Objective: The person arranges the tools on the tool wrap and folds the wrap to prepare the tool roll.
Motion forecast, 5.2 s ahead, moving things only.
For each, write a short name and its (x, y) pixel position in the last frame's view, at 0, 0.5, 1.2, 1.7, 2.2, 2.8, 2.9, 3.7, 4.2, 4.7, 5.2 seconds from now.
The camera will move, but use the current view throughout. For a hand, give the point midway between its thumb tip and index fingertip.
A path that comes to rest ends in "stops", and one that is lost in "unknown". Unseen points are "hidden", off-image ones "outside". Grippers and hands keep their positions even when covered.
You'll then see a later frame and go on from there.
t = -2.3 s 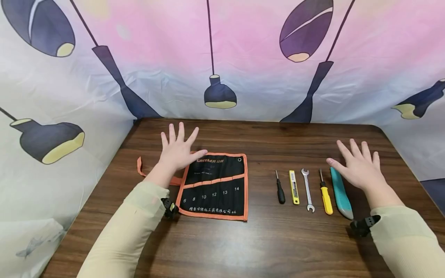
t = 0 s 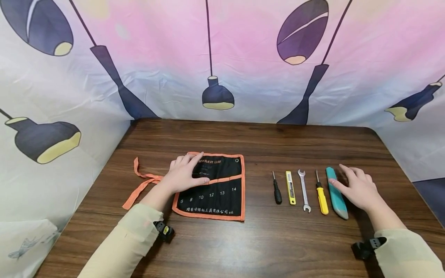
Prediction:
left hand: (200, 166) (204, 175) (203, 182) (203, 181) (201, 181) (203, 180) (204, 180) (206, 184) (204, 184) (202, 183) (202, 177)

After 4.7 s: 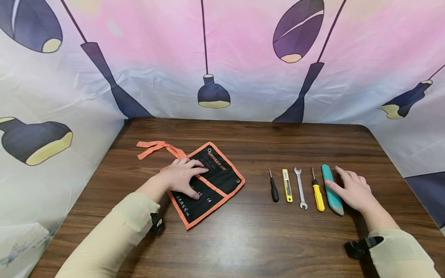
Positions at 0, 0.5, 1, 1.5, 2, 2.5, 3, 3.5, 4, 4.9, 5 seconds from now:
right hand: (327, 174) (327, 174) (327, 175) (327, 175) (326, 176) (325, 177) (325, 180) (327, 181) (329, 184) stops

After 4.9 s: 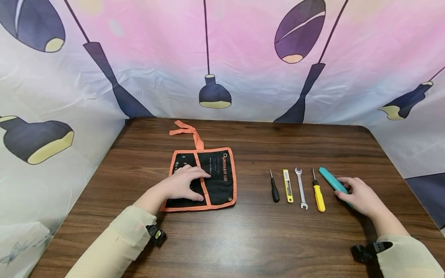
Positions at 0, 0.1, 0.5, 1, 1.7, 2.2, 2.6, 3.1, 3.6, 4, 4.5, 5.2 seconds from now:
teal utility knife: (339, 188) (339, 187) (337, 185) (332, 181) (323, 176) (316, 175) (306, 174) (296, 175) (287, 177) (277, 179) (271, 182) (262, 186)
left hand: (202, 188) (202, 189) (200, 192) (197, 194) (201, 200) (202, 203) (202, 204) stops
right hand: (331, 186) (331, 186) (329, 184) (326, 182) (318, 177) (310, 177) (300, 176) (289, 177) (282, 179) (271, 181) (266, 184) (257, 188)

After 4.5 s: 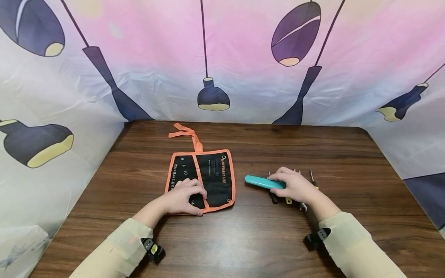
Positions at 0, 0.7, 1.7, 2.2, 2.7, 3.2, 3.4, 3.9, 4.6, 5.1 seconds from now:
teal utility knife: (270, 184) (261, 188) (252, 196) (244, 198) (235, 200) (230, 201) stops
right hand: (264, 186) (255, 190) (247, 198) (238, 200) (229, 202) (224, 203) (222, 203) (220, 204) (239, 199) (244, 199)

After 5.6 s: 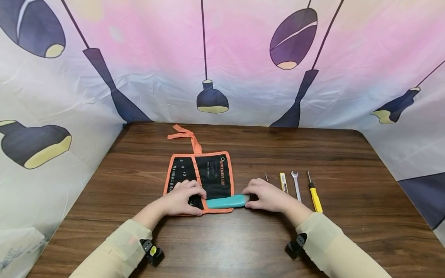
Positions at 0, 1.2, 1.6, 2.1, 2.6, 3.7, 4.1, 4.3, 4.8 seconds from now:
teal utility knife: (225, 202) (216, 203) (214, 203) stops
right hand: (238, 201) (220, 203) (215, 203) (210, 203) stops

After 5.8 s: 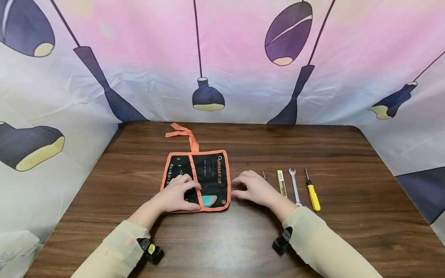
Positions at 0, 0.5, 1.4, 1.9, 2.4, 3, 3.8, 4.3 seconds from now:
right hand: (226, 189) (244, 180) (277, 176) (290, 180) (298, 183) (308, 188) (312, 190) (317, 194)

